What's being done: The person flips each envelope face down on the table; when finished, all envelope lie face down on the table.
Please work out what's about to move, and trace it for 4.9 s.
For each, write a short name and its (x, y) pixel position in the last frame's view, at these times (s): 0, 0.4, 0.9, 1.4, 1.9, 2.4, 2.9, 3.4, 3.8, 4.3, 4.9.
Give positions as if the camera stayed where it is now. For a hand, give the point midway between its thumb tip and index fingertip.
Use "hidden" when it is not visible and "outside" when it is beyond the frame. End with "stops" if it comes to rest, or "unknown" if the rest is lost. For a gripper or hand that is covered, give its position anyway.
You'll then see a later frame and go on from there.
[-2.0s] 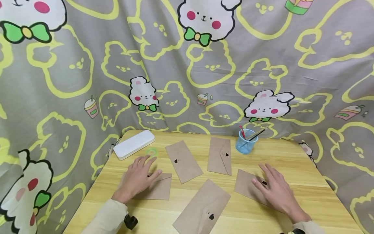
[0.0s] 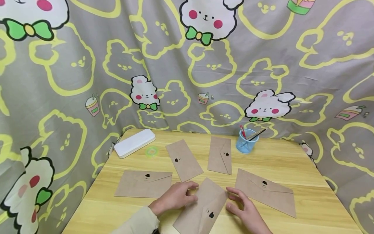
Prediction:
brown paper envelope: (202, 207) (201, 207) (201, 206) (201, 204) (202, 205) (208, 196) (211, 190) (211, 184) (210, 182) (210, 175) (211, 187)
left hand: (199, 195) (200, 194) (198, 194) (197, 190) (199, 191) (191, 193) (187, 189) (183, 181) (181, 178) (181, 175) (180, 182)
right hand: (227, 197) (224, 199) (224, 199) (225, 197) (229, 191) (238, 187) (240, 188) (243, 184) (243, 181) (244, 180) (241, 187)

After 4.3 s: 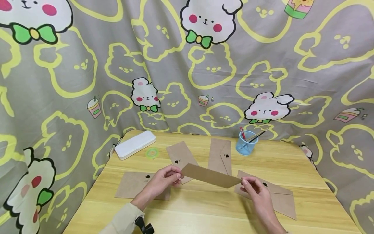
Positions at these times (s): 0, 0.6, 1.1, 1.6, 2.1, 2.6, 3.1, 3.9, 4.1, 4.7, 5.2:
brown paper envelope: (210, 176) (210, 188) (205, 191) (209, 200) (209, 195) (213, 200) (210, 207) stops
left hand: (181, 176) (181, 183) (179, 172) (184, 175) (192, 186) (199, 190) (202, 195) (195, 186) (190, 179) (175, 166) (172, 164)
right hand: (244, 181) (241, 189) (232, 201) (223, 199) (224, 197) (226, 200) (224, 207) (226, 196) (225, 185) (214, 165) (204, 158)

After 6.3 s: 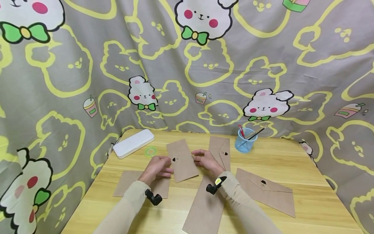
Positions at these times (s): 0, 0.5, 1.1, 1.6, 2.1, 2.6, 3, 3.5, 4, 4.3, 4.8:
brown paper envelope: (183, 161) (183, 160) (185, 158) (188, 153) (191, 158) (193, 163) (193, 165) (193, 165) (192, 166) (191, 158) (188, 155)
left hand: (169, 161) (170, 161) (173, 164) (174, 169) (174, 172) (172, 173) (171, 170) (167, 166) (166, 165) (166, 163) (162, 154)
right hand: (193, 158) (192, 158) (195, 155) (198, 154) (204, 150) (214, 150) (217, 152) (221, 157) (221, 158) (220, 157) (216, 159)

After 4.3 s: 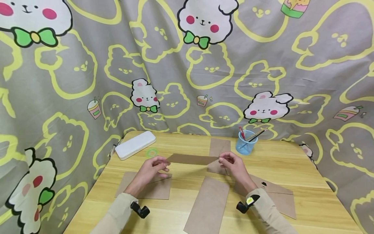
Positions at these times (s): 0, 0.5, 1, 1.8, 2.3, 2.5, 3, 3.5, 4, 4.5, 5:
brown paper envelope: (193, 159) (189, 156) (185, 157) stops
left hand: (167, 164) (164, 155) (163, 150) (169, 153) (170, 156) (167, 157) (140, 163) (120, 170) (119, 174) (122, 177) (124, 174)
right hand: (221, 158) (217, 160) (209, 166) (202, 167) (202, 166) (201, 166) (187, 172) (176, 180) (170, 183) (170, 182) (172, 180)

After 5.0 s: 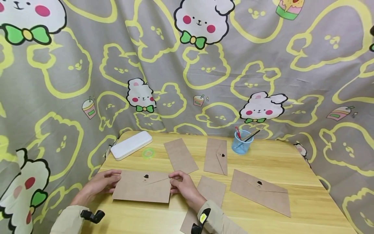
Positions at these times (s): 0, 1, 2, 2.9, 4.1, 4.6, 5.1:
brown paper envelope: (143, 187) (151, 176) (152, 171) (151, 172) (142, 184) stops
left hand: (119, 175) (123, 176) (122, 172) (119, 170) (116, 177) (115, 177) (133, 167)
right hand: (169, 180) (178, 173) (180, 171) (180, 171) (167, 189) (172, 185) (191, 173)

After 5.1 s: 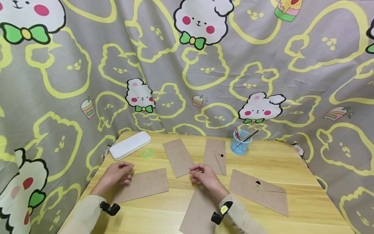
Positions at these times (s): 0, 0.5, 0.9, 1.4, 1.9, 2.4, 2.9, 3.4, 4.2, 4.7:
brown paper envelope: (215, 157) (215, 157) (215, 157) (215, 157) (215, 157) (214, 155) (214, 155) (212, 154) (211, 168) (208, 172)
left hand: (132, 167) (165, 163) (183, 160) (201, 161) (203, 161) (204, 162) (205, 163) (202, 165) (194, 175) (189, 175)
right hand: (191, 173) (214, 165) (227, 163) (231, 163) (228, 162) (229, 160) (229, 159) (226, 158) (230, 158) (233, 161)

